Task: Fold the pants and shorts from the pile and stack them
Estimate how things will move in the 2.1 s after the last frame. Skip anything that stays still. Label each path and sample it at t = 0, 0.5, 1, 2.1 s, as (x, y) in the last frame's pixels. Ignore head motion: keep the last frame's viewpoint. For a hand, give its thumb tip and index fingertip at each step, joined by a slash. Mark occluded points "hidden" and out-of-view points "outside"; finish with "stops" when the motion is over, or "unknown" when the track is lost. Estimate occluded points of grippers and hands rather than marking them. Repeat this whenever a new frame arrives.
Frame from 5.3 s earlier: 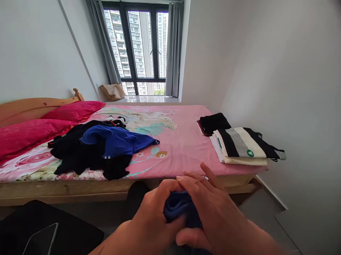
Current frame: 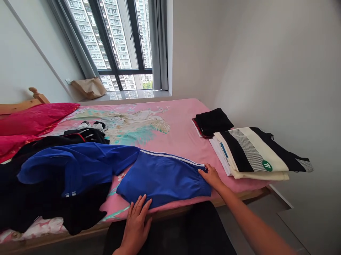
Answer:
blue shorts with white side stripes: (164, 178) (164, 178) (166, 178) (165, 190)
left hand: (145, 216)/(151, 200) (144, 219)/(151, 201) (164, 186)/(168, 179) (183, 219)/(185, 212)
right hand: (200, 169)/(202, 165) (201, 168)/(206, 170) (199, 170)/(200, 172) (165, 166)/(174, 159)

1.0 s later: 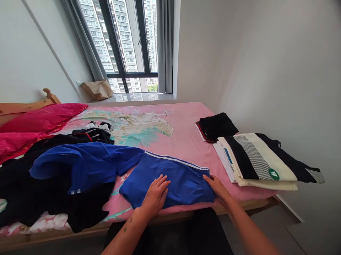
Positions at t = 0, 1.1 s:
blue shorts with white side stripes: (168, 181) (167, 193)
left hand: (166, 189)/(170, 182) (184, 224)/(187, 217)
right hand: (202, 174)/(202, 177) (167, 169)/(177, 161)

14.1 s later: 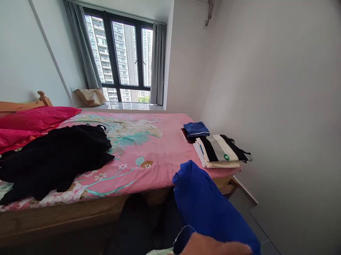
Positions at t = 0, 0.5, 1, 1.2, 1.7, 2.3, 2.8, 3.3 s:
blue shorts with white stripes and drawstring: hidden (183, 210) (193, 203) (178, 200) (160, 200) (162, 199) (154, 220) (163, 218)

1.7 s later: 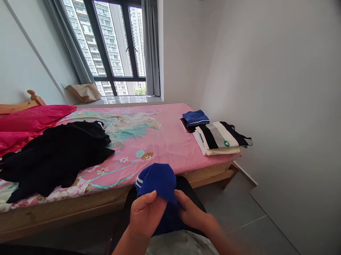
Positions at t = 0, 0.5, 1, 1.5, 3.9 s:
blue shorts with white stripes and drawstring: (159, 190) (161, 188) (155, 208) (164, 206) (149, 194)
left hand: (154, 190)/(160, 178) (140, 182)/(141, 181) (157, 233)/(155, 211) (153, 199)/(154, 192) unknown
right hand: (175, 210)/(166, 200) (197, 164)/(204, 165) (188, 184)/(181, 181) (185, 197)/(180, 178) (205, 131)/(199, 133)

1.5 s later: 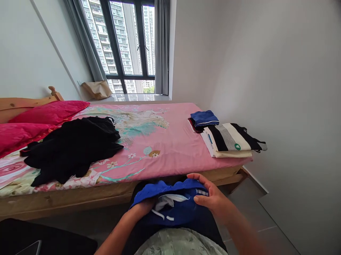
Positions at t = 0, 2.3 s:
blue shorts with white stripes and drawstring: (172, 203) (159, 190)
right hand: (195, 197)/(189, 176) (219, 131)/(213, 133)

